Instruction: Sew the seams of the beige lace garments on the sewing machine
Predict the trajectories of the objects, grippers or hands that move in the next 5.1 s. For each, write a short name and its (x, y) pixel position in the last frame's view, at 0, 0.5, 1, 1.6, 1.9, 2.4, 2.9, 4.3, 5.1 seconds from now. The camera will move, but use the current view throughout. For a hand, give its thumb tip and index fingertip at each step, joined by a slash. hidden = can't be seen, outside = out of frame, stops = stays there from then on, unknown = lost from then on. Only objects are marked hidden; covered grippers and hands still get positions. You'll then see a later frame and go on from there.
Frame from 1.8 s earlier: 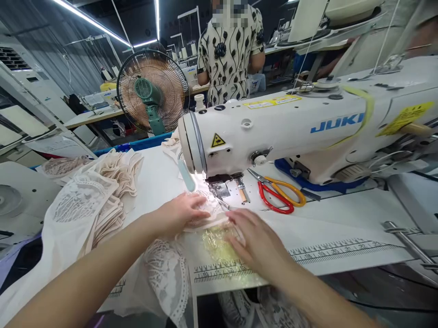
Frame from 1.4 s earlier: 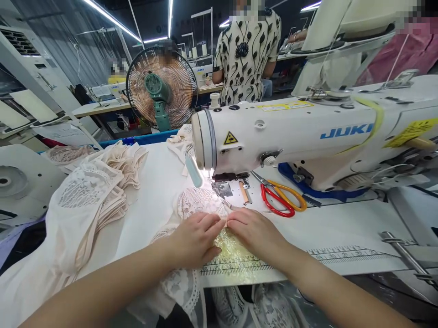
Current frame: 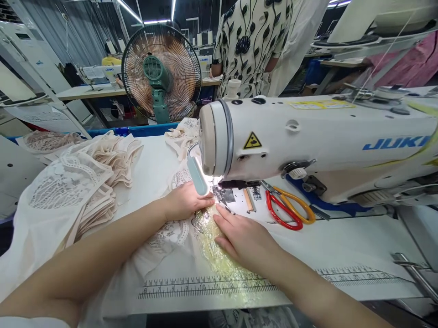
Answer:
beige lace bra: (179, 219) (179, 211) (181, 224) (192, 247) (204, 244) (201, 234) (203, 231) (203, 221) (199, 204)
left hand: (203, 203)/(215, 203) (203, 196)/(211, 195) (177, 219)/(199, 227) (215, 210)/(196, 219) (218, 212)/(201, 216) (198, 210)/(202, 212) (201, 213)/(209, 203) (197, 234)/(197, 204) (191, 194)/(192, 177)
right hand: (219, 236)/(213, 217) (220, 235)/(214, 218) (222, 237)/(213, 221) (202, 278)/(217, 221) (233, 254)/(238, 215) (232, 248)/(219, 234) (234, 239)/(222, 223) (241, 245)/(226, 233) (226, 223)/(217, 205)

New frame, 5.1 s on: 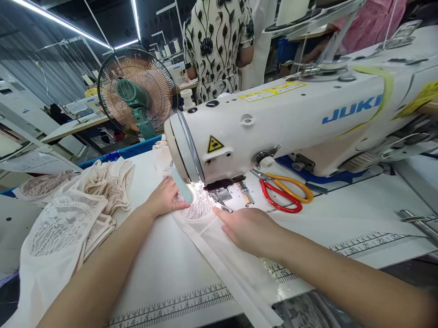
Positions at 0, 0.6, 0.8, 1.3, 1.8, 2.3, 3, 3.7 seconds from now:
beige lace bra: (198, 211) (206, 220) (205, 221) (209, 223) (206, 217) (204, 213) (194, 204) (180, 190)
left hand: (189, 204)/(187, 186) (209, 249)/(200, 223) (208, 244)/(197, 217) (213, 242)/(203, 214) (211, 233)/(201, 206) (204, 225)/(208, 211) (221, 248)/(230, 236) (206, 220)/(217, 214)
right hand: (226, 225)/(215, 208) (223, 224)/(215, 205) (223, 224)/(215, 205) (242, 236)/(231, 233) (251, 244)/(237, 245) (252, 243)/(239, 244) (243, 237)/(236, 240) (227, 226)/(221, 212)

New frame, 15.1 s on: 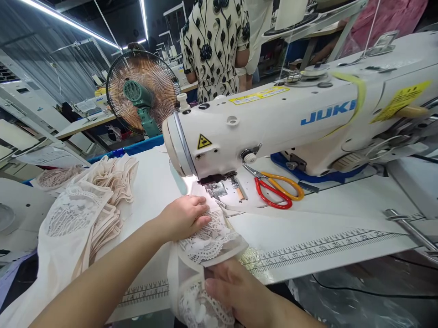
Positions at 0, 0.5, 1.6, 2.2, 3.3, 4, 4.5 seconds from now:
beige lace bra: (202, 255) (195, 250) (190, 253) (189, 253) (188, 247) (185, 227) (184, 221)
left hand: (210, 218)/(208, 214) (209, 214)/(209, 206) (196, 231)/(209, 215) (186, 247)/(198, 239) (206, 229)/(215, 223) (197, 205)/(208, 204) (195, 199)/(206, 196)
right hand: (205, 283)/(186, 255) (195, 258)/(183, 227) (224, 259)/(218, 241) (227, 230)/(224, 236) (223, 232)/(221, 231) (219, 225)/(214, 220) (226, 235)/(219, 225)

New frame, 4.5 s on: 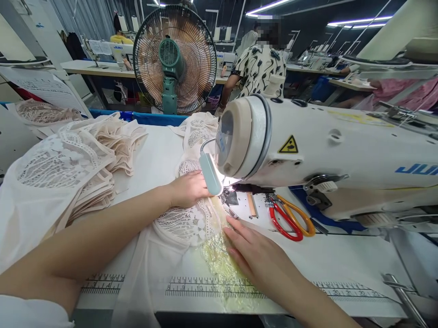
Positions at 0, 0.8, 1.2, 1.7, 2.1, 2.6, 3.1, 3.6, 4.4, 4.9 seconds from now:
beige lace bra: (185, 214) (183, 229) (198, 231) (201, 231) (201, 230) (200, 219) (200, 221) (195, 232) outside (147, 311)
left hand: (203, 195)/(215, 196) (213, 204)/(201, 210) (201, 203)/(205, 200) (202, 212)/(208, 207) (204, 208)/(210, 203) (198, 193)/(206, 192) (197, 196)/(201, 198) (193, 212)/(195, 211) outside/(219, 318) (179, 271)/(180, 241)
right hand: (232, 245)/(223, 231) (212, 283)/(205, 242) (229, 241)/(219, 235) (234, 236)/(222, 220) (234, 234)/(222, 217) (233, 231)/(224, 217) (233, 242)/(224, 226) (223, 262)/(217, 260) (210, 324)/(200, 295) (281, 285)/(268, 273)

